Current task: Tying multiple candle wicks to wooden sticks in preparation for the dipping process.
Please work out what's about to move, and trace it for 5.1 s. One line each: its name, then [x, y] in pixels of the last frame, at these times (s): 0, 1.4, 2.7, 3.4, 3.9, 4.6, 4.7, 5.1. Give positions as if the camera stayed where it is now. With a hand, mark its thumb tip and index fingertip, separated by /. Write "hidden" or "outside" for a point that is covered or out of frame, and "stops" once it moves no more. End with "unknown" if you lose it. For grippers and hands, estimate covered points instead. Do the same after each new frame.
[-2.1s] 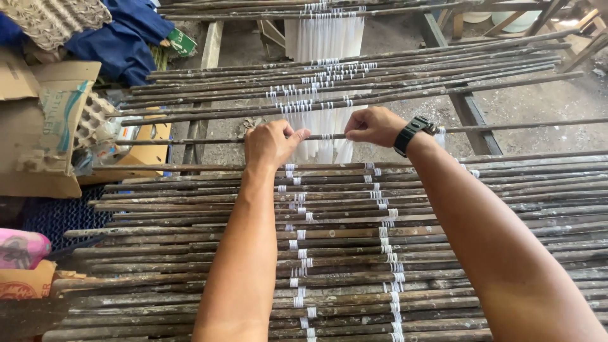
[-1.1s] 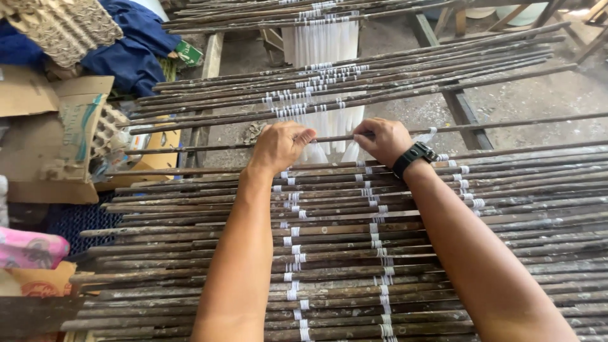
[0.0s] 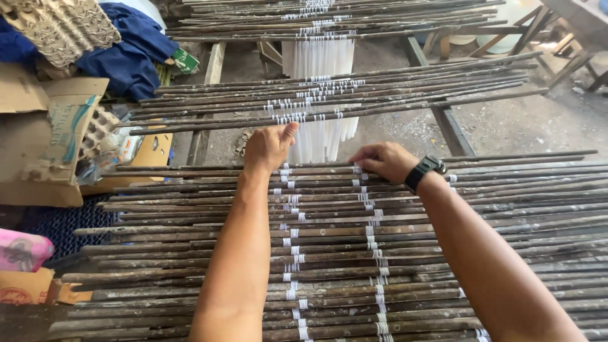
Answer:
wooden stick with white wicks: [339, 115] [350, 127] [354, 140] [340, 133] [340, 133] [342, 134] [343, 134] [353, 137]
left hand: [296, 124]/[291, 147] [285, 133]/[286, 132] [288, 133]/[284, 143] [283, 134]/[280, 136] [284, 135]/[280, 135] [288, 140]/[303, 131] [287, 143]/[301, 132] [289, 142]/[301, 136]
right hand: [359, 165]/[354, 162] [323, 129]/[324, 124] [371, 133]/[367, 127] [314, 135]/[305, 130] [303, 138]/[301, 132] [314, 137]/[309, 130] [315, 137]/[310, 131] [349, 140]/[346, 134]

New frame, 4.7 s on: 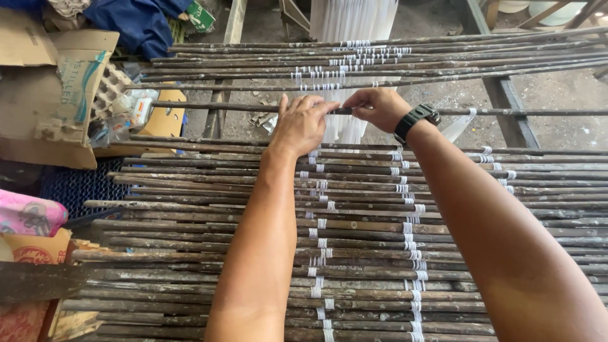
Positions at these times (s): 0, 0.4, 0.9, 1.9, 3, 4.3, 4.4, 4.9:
wooden stick with white wicks: [385, 111] [395, 116] [398, 117] [393, 143] [387, 144] stops
wooden stick with white wicks: [366, 85] [366, 85] [366, 85] [366, 85] [385, 102] [372, 111] [374, 111] [386, 112]
left hand: [320, 117]/[337, 106] [321, 117]/[336, 110] [329, 102]/[319, 115] [333, 108]/[316, 137] [308, 84]/[303, 89] [310, 88]/[304, 96] stops
right hand: [352, 113]/[346, 105] [392, 119]/[387, 111] [395, 118]/[391, 113] [393, 132]/[393, 131] [359, 108]/[357, 94] [353, 119]/[354, 110] [362, 119]/[362, 110] [400, 119]/[391, 111]

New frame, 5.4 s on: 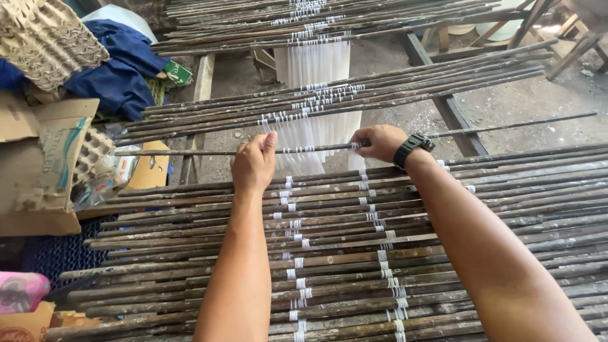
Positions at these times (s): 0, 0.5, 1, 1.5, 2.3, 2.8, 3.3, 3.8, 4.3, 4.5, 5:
left hand: [273, 135]/[270, 141] [273, 135]/[270, 141] [274, 135]/[272, 141] [276, 136]/[272, 142] [276, 136]/[273, 142] [278, 137]/[273, 144] [283, 139]/[275, 147] stops
right hand: [356, 152]/[354, 146] [357, 153]/[353, 144] [361, 153]/[352, 144] [352, 147]/[351, 141] [357, 136]/[351, 137] [352, 147]/[354, 143] [408, 143]/[407, 138] [395, 151]/[395, 145] [423, 152]/[425, 145] [430, 152]/[429, 146] [348, 151]/[340, 148]

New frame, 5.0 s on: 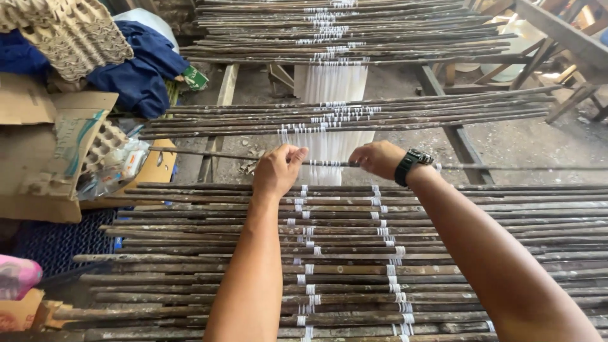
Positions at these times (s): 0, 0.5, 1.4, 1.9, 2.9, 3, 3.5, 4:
left hand: [307, 150]/[300, 156] [308, 153]/[301, 157] [308, 153]/[301, 156] [309, 152]/[301, 156] [309, 150]/[303, 158] [309, 150]/[303, 158] [306, 148]/[298, 158] [335, 160]/[334, 161]
right hand: [361, 167]/[354, 163] [345, 167]/[336, 156] [336, 166]/[337, 159] [341, 165]/[341, 158] [342, 166]/[340, 159] [342, 165]/[342, 159] [365, 175]/[366, 170] [371, 172]/[366, 167]

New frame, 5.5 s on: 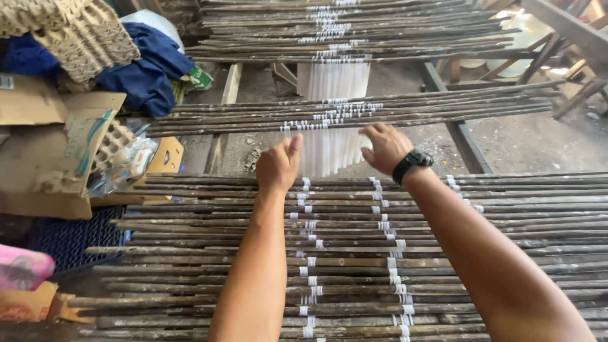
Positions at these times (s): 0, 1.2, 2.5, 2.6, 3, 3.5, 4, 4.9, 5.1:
wooden stick with white wicks: [356, 124] [357, 146] [357, 148] [357, 147] [353, 149] [348, 156] [356, 156] [361, 158] [361, 159]
left hand: [299, 138]/[295, 156] [293, 141]/[286, 146] [294, 142]/[287, 148] [294, 142]/[288, 148] [294, 143]/[288, 148] [292, 141]/[286, 152] [294, 140]/[288, 149] [298, 139]/[293, 147] [298, 139]/[293, 147]
right hand: [363, 152]/[362, 135] [347, 156]/[340, 143] [326, 153]/[328, 150] [332, 152]/[334, 150] [386, 149]/[388, 145] [434, 159]/[436, 155] [446, 160]/[442, 157] [313, 162]/[317, 157] [314, 162]/[316, 154]

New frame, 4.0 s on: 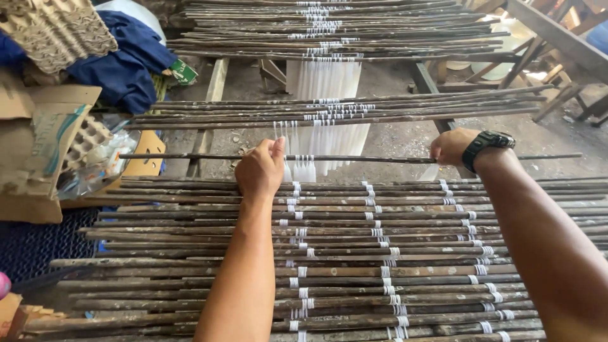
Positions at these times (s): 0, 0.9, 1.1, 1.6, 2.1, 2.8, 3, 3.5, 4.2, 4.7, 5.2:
wooden stick with white wicks: [347, 158] [352, 160] [352, 161] [353, 161] [354, 161] [354, 162] [354, 162] [356, 162] [367, 171] [366, 172] [363, 176]
left hand: [283, 141]/[277, 150] [288, 140]/[282, 148] [289, 140]/[283, 149] [290, 141]/[283, 151] [290, 141]/[283, 151] [290, 141]/[284, 151] [290, 141]/[284, 151] [289, 140]/[284, 150] [294, 141]/[295, 147] [301, 145]/[299, 157] [298, 143]/[299, 160]
right hand: [438, 163]/[434, 159] [303, 164]/[307, 158] [305, 164]/[306, 155] [301, 162]/[302, 157] [302, 160]/[307, 158] [312, 158]/[305, 153] [307, 162]/[306, 157] [323, 158]/[318, 156] [362, 170]/[360, 171] [361, 170]/[356, 167] [365, 177]/[357, 173]

